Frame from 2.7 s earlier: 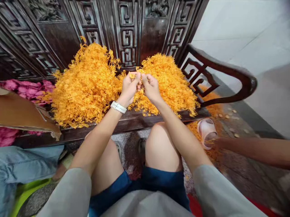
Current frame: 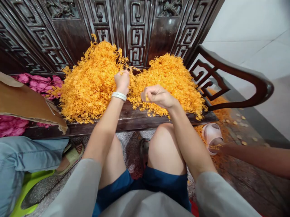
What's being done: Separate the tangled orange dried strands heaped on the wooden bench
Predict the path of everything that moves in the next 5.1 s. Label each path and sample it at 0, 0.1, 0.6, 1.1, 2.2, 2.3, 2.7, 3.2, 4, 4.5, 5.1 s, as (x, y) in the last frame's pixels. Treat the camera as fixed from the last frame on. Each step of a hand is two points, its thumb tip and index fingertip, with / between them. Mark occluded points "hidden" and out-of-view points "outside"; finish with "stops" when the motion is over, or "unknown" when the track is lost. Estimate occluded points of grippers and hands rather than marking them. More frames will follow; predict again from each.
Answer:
orange dried sprig: (128, 71) (124, 65) (128, 64) (143, 71) (152, 81) (151, 81) (151, 79) (158, 79) (158, 83) (152, 85) (154, 84)
left hand: (135, 67)/(130, 73) (126, 56)/(124, 66) (120, 53)/(133, 58) (150, 73)/(145, 69) (157, 89)/(159, 78) (153, 77)/(156, 77) (151, 83)/(148, 76) (159, 87)/(164, 85) (162, 77)/(157, 83) (157, 72)/(157, 81) (154, 76)/(155, 82)
right hand: (145, 92)/(149, 98) (150, 81)/(150, 87) (158, 72)/(160, 76) (143, 77)/(147, 75) (156, 72)/(156, 76) (157, 72)/(155, 76) (158, 72)/(154, 74) (163, 68)/(156, 82) (164, 71)/(158, 83) (158, 69)/(152, 83) (156, 67)/(154, 82)

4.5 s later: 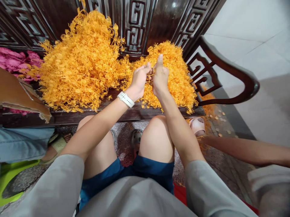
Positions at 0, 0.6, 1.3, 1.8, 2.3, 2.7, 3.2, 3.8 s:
orange dried sprig: (151, 74) (153, 72) (145, 56) (132, 52) (120, 48) (127, 42) (155, 80) (145, 78)
left hand: (158, 58)/(156, 69) (154, 63)/(154, 70) (146, 55)/(150, 58) (130, 43)/(136, 48) (123, 46)/(123, 49) (128, 37)/(133, 40) (154, 97)/(150, 101) (134, 87)/(139, 82)
right hand: (160, 54)/(151, 71) (159, 51)/(153, 70) (186, 45)/(171, 73) (159, 60)/(150, 67) (134, 122)/(128, 124) (159, 53)/(145, 68) (166, 50)/(139, 61) (147, 64)/(144, 71)

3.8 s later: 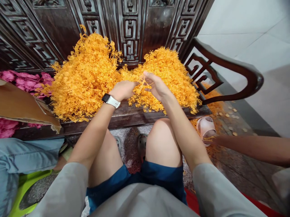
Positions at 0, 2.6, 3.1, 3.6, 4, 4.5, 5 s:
orange dried sprig: (143, 84) hidden hidden (151, 69) (144, 60) (139, 68) (132, 75)

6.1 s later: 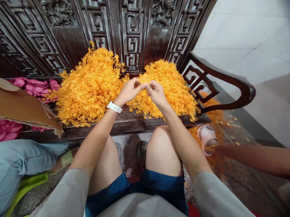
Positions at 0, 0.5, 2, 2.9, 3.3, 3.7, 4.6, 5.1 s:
orange dried sprig: (144, 83) (125, 84) (125, 74) (146, 90) (128, 80) (130, 74) (147, 82) (152, 109)
left hand: (147, 85)/(139, 89) (126, 76)/(126, 80) (124, 72)/(124, 76) (138, 93)/(144, 96) (127, 81)/(130, 82) (130, 72)/(128, 70) (148, 77)/(145, 79) (158, 95)/(152, 101)
right hand: (144, 82)/(147, 88) (135, 92)/(137, 95) (136, 110)/(141, 109) (145, 86)/(145, 92) (167, 81)/(156, 81) (141, 91)/(137, 94) (151, 80)/(151, 85) (170, 74)/(165, 82)

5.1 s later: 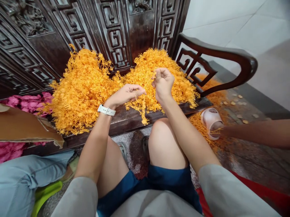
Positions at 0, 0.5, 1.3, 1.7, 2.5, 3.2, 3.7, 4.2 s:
orange dried sprig: (143, 104) (134, 89) (124, 79) (124, 75) (117, 68) (131, 73) (125, 73) (109, 66)
left hand: (146, 88)/(142, 95) (133, 74)/(134, 76) (113, 66)/(119, 70) (120, 71)/(122, 75) (117, 67)/(120, 71) (128, 79)/(128, 80) (123, 77)/(124, 80) (109, 72)/(109, 76)
right hand: (156, 63)/(153, 73) (168, 71)/(164, 74) (140, 79)/(143, 81) (132, 90)/(135, 92) (149, 79)/(155, 76) (146, 71)/(149, 84) (129, 106)/(141, 113) (144, 75)/(143, 82)

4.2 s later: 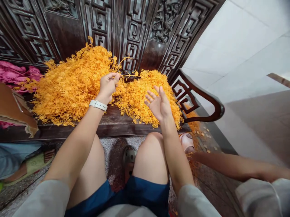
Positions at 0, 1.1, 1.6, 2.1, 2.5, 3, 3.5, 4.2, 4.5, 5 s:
orange dried sprig: (125, 69) (135, 77) (133, 76) (122, 78) (128, 75) (128, 80) (125, 69) (129, 72) (133, 83) (204, 142)
left hand: (121, 75)/(121, 78) (137, 84)/(133, 89) (133, 84)/(133, 86) (123, 79)/(122, 80) (127, 82)/(125, 87) (127, 85)/(126, 89) (121, 71)/(122, 77) (137, 84)/(140, 80) (123, 76)/(125, 74) (111, 68)/(113, 74)
right hand: (155, 90)/(150, 94) (152, 90)/(148, 97) (143, 111)/(152, 121) (147, 89)/(144, 90) (137, 86)/(138, 98) (136, 91)/(138, 101) (153, 84)/(148, 90) (132, 96)/(135, 103) (142, 90)/(142, 96) (187, 88)/(169, 85)

